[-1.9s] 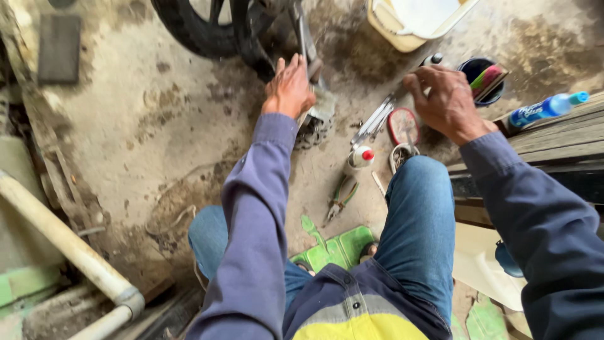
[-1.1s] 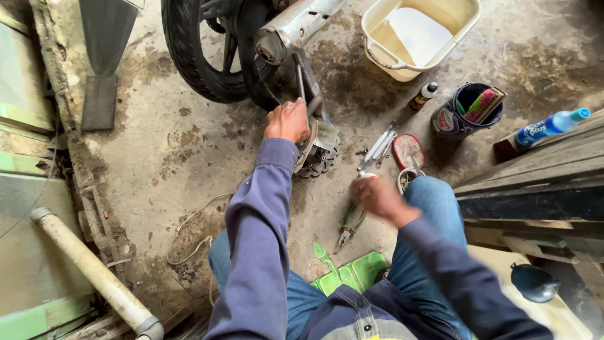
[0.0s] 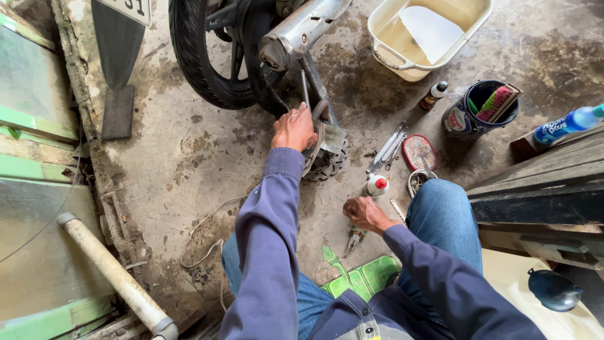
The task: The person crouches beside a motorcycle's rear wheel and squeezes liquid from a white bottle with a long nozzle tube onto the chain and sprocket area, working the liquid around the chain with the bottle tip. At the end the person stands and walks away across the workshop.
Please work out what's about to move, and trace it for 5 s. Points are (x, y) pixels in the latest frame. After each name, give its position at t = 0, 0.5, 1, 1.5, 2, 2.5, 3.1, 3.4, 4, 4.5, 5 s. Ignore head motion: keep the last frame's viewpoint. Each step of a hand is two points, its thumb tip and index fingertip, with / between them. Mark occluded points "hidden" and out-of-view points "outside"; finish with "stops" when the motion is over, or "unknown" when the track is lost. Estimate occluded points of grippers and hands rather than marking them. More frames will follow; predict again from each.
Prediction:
left hand: (315, 131)/(305, 107) (316, 133)/(310, 113) (292, 157)/(284, 145) (293, 167)/(290, 158) (294, 161)/(289, 160) (328, 94)/(302, 84) (314, 94)/(302, 101) (311, 97)/(299, 106) (306, 99)/(295, 110) stops
right hand: (339, 205)/(336, 203) (371, 132)/(378, 134) (364, 193)/(383, 172) (368, 174)/(378, 163) (362, 191)/(360, 189) (362, 168)/(361, 164) (367, 99)/(367, 95) (383, 99)/(381, 98) (387, 114)/(388, 111) (388, 119)/(390, 116) (390, 120)/(392, 116)

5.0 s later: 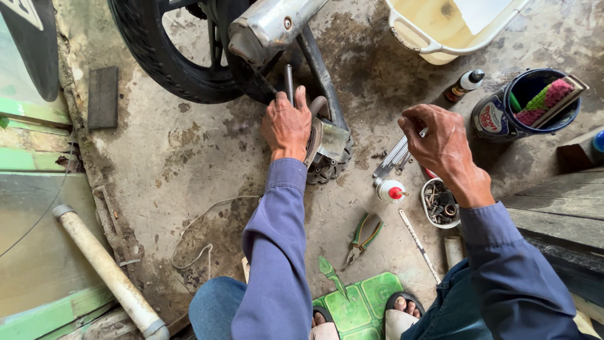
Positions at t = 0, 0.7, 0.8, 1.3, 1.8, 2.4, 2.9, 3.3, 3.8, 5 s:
right hand: (402, 121)/(406, 115) (401, 123)/(405, 117) (401, 123)/(404, 118) (400, 124)/(404, 120) (400, 126)/(403, 123) (398, 127)/(400, 124) (397, 128)/(400, 127) (396, 130)/(400, 128) (396, 131)/(399, 127) (396, 137)/(398, 131)

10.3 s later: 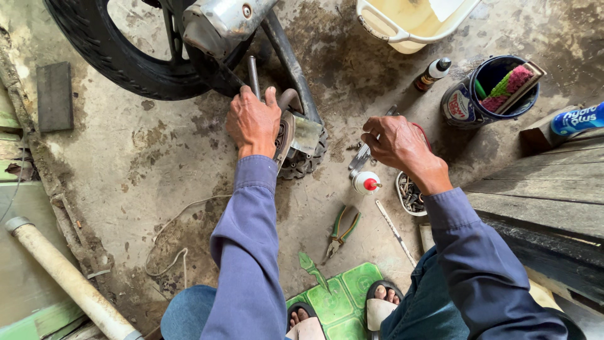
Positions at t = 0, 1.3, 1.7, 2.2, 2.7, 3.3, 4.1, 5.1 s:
white squeeze bottle with red cap and long nozzle tube: (366, 182) (366, 182) (351, 182) (352, 145) (345, 136) (343, 131) (357, 124) (346, 131)
left hand: (271, 89)/(253, 99) (279, 86)/(258, 95) (279, 87)/(260, 97) (281, 87)/(261, 97) (281, 87)/(263, 97) (280, 87)/(261, 98) (284, 84)/(265, 91) (287, 83)/(267, 89)
right hand: (367, 138)/(368, 134) (365, 207)/(361, 162) (342, 199)/(342, 163) (337, 167)/(348, 127) (334, 157)/(344, 121) (330, 154)/(342, 115) (346, 140)/(360, 114) (335, 147)/(351, 125)

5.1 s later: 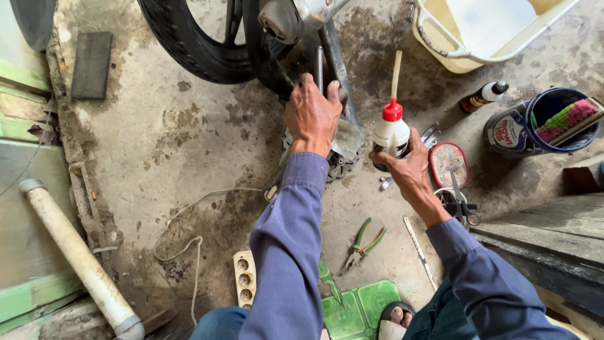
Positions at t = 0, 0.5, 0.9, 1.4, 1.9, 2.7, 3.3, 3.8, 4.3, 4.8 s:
white squeeze bottle with red cap and long nozzle tube: (390, 140) (387, 141) (386, 141) (388, 141) (387, 142) (388, 145) (390, 152) (388, 156) (383, 159) (384, 159)
right hand: (372, 156)/(391, 136) (369, 157)/(388, 137) (368, 158)/(387, 138) (369, 158)/(389, 137) (370, 159)/(390, 135) (374, 166)/(393, 142) (381, 176)/(394, 153) (385, 181)/(397, 158) (381, 182)/(396, 163) (381, 181)/(397, 164)

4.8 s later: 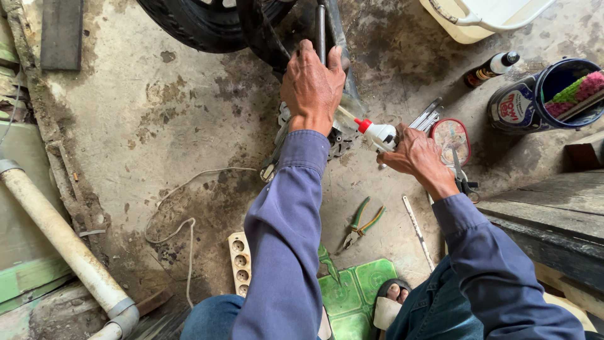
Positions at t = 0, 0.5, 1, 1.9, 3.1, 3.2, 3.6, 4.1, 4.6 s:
white squeeze bottle with red cap and long nozzle tube: (383, 136) (383, 136) (383, 138) (383, 139) (417, 111) (420, 107) (432, 102) stops
right hand: (380, 159)/(397, 142) (381, 159)/(399, 142) (381, 163)/(396, 142) (382, 164)/(397, 142) (398, 125)/(414, 99) (401, 120)/(415, 94) (411, 110)/(428, 88) stops

